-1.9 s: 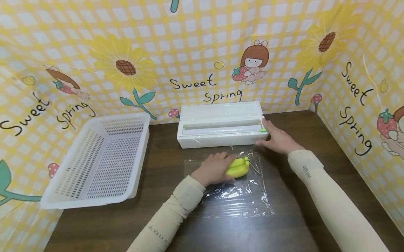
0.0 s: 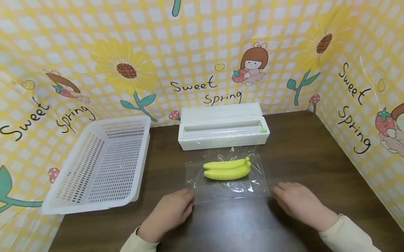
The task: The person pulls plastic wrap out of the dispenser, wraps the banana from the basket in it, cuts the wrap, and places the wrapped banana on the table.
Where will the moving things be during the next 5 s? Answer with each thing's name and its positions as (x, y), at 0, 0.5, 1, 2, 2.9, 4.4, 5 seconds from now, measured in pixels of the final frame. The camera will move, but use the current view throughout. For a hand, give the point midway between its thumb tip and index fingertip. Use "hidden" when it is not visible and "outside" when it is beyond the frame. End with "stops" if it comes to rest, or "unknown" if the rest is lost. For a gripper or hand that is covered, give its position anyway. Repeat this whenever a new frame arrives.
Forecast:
yellow banana bunch: (227, 170) (227, 170) (227, 170) (227, 170) (230, 168) (229, 161) (226, 153)
clear plastic wrap sheet: (227, 182) (227, 172) (227, 165) (227, 165) (230, 164) (228, 154) (226, 151)
left hand: (185, 203) (182, 182) (184, 163) (191, 168) (189, 167) (202, 151) (199, 148)
right hand: (268, 194) (267, 174) (260, 155) (254, 164) (257, 162) (238, 146) (238, 141)

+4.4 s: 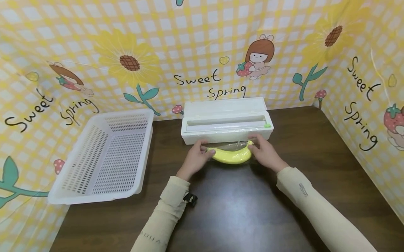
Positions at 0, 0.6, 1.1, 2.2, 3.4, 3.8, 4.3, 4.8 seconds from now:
yellow banana bunch: (232, 156) (229, 149) (235, 150) (238, 148) (240, 141) stops
clear plastic wrap sheet: (231, 150) (229, 147) (233, 147) (232, 145) (207, 149) stops
left hand: (205, 146) (202, 143) (212, 143) (217, 146) (263, 124) (258, 126) stops
right hand: (241, 142) (241, 137) (241, 136) (238, 142) (260, 123) stops

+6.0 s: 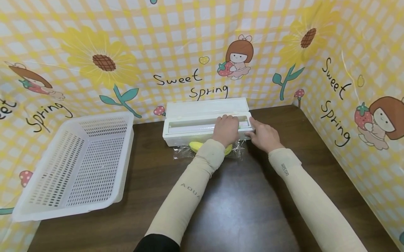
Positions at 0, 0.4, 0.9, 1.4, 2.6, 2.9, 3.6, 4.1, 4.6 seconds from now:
clear plastic wrap sheet: (190, 151) (190, 151) (190, 151) (190, 151) (190, 151) (190, 151) (190, 151) (190, 151) (215, 148)
left hand: (228, 129) (225, 130) (217, 131) (199, 132) (164, 133) (162, 133) (159, 133) (166, 130) (178, 135)

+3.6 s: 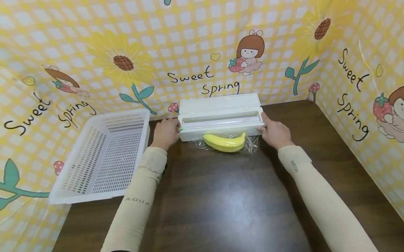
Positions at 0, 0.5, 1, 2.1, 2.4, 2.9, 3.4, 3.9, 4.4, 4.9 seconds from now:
yellow banana bunch: (225, 143) (225, 143) (225, 143) (222, 153) (222, 155) (222, 154) (221, 154) (220, 155) (228, 151) (229, 153)
clear plastic wrap sheet: (225, 143) (225, 143) (227, 137) (222, 148) (222, 151) (222, 149) (219, 151) (218, 152) (229, 149) (235, 151)
left hand: (173, 128) (179, 125) (191, 130) (187, 165) (188, 167) (190, 165) (191, 167) (193, 152) (206, 138) (197, 138)
right hand: (253, 120) (252, 120) (254, 126) (255, 152) (252, 158) (250, 156) (240, 155) (234, 146) (239, 156) (236, 155)

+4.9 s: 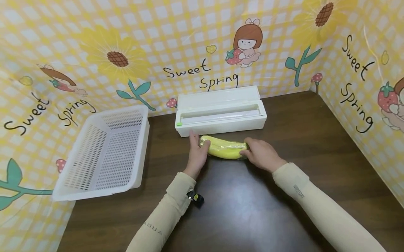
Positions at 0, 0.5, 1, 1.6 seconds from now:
left hand: (195, 134) (210, 146) (212, 150) unknown
right hand: (235, 150) (225, 140) (220, 135) (221, 135)

